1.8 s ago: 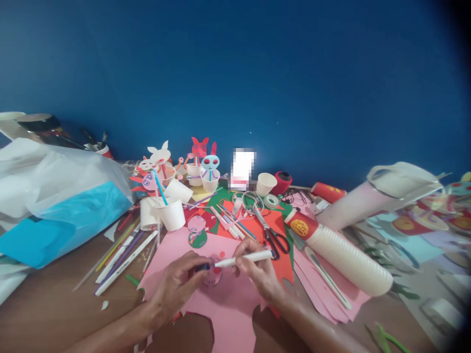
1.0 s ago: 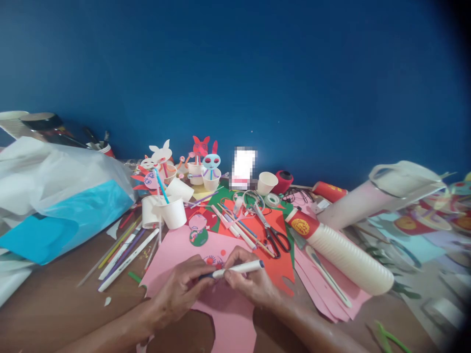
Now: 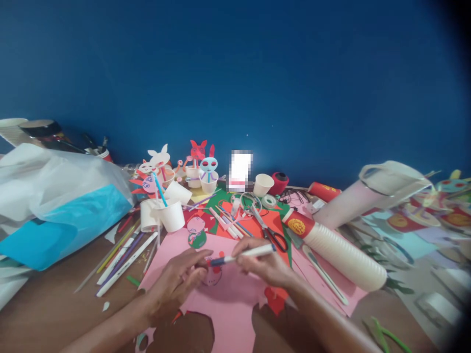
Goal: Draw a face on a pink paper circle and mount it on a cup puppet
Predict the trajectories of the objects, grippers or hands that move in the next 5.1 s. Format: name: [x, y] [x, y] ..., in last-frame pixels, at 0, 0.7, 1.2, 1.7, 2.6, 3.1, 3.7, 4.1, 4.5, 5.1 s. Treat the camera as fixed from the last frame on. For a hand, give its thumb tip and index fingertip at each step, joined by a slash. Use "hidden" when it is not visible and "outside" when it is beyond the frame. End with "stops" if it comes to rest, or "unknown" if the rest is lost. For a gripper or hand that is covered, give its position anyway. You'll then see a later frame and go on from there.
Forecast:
white marker with dark blue cap: [243, 256] [278, 219] [276, 228] [280, 231] stops
white marker with lavender end: [231, 226] [231, 226] [231, 226] [231, 226] [231, 225] [224, 234] [231, 227] [237, 244] [269, 219] [264, 221]
left hand: [205, 267]/[213, 258] [195, 252]/[199, 253] [197, 255]/[203, 257] [204, 266]/[212, 264] [200, 265]/[210, 260] [199, 257]/[206, 255] [198, 251]/[200, 235] [231, 246]/[230, 227] [226, 226]/[231, 230] [238, 226]/[236, 219]
right hand: [236, 258]/[233, 258] [292, 230]/[274, 219] [283, 229]/[268, 222] [244, 234]/[242, 241] [241, 232]/[243, 235] [240, 242]/[236, 241] [241, 231]/[236, 236] [243, 243]/[239, 248] [285, 218]/[279, 224] [277, 219]/[271, 222]

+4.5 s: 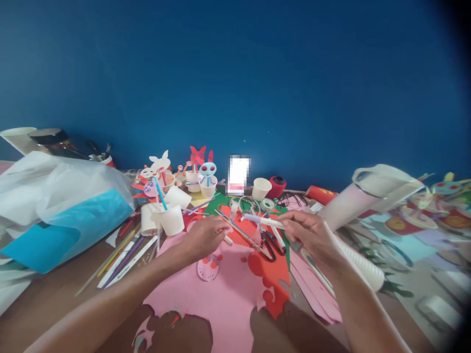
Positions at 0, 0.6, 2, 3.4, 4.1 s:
white marker with lavender end: [263, 221] [259, 223] [268, 208] [252, 225] [255, 247]
lavender marker cap: [249, 217] [245, 219] [253, 201] [237, 219] [233, 254]
left hand: [224, 229]/[229, 233] [237, 230]/[235, 223] [244, 257]/[248, 261] [245, 257]/[245, 254] [233, 256]/[231, 267]
right hand: [281, 220]/[275, 226] [273, 221]/[268, 225] [284, 211]/[278, 213] [267, 224]/[262, 226] [234, 253]/[231, 253]

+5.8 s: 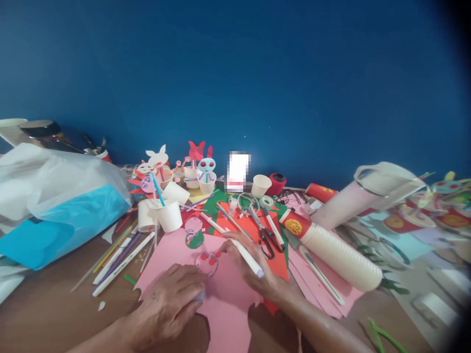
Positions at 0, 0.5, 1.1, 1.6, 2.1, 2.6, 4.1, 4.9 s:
white marker with lavender end: [247, 258] [239, 266] [230, 269] [239, 263] [233, 241] [230, 257] [239, 252] [232, 257]
lavender marker cap: [200, 296] [203, 292] [206, 282] stops
left hand: [195, 297]/[204, 298] [198, 293]/[203, 297] [204, 282]/[206, 288] [206, 283]/[209, 285] [205, 282]/[208, 285] [205, 281]/[211, 283] stops
right hand: [231, 248]/[218, 245] [229, 256]/[216, 246] [227, 258]/[214, 252] [229, 249]/[219, 245] [223, 236]/[219, 239] [218, 256]/[218, 254] [223, 250]/[227, 255] [221, 255]/[221, 257]

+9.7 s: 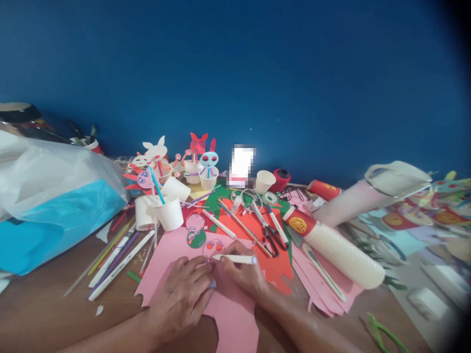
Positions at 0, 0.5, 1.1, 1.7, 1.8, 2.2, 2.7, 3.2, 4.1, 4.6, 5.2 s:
white marker with lavender end: [235, 259] [235, 259] [235, 259] [235, 259] [235, 259] [234, 259] [236, 258] [238, 259] [240, 260] [235, 271] [234, 270]

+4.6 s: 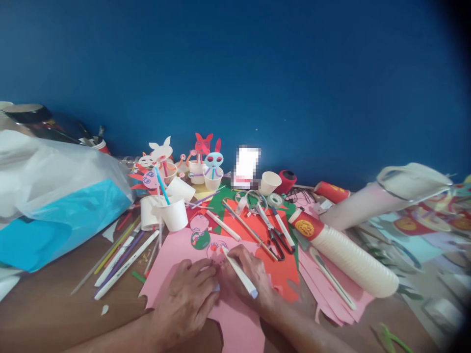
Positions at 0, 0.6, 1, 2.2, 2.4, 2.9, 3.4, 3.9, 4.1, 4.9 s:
white marker with lavender end: [240, 274] [239, 272] [239, 270] [243, 261] stops
left hand: [214, 288]/[216, 295] [213, 287]/[218, 292] [216, 286]/[220, 289] [217, 287]/[220, 283] [217, 288]/[221, 284] [217, 287]/[222, 286] [216, 288]/[221, 287] [217, 288]/[221, 286] [216, 288]/[221, 288] [215, 287]/[218, 292]

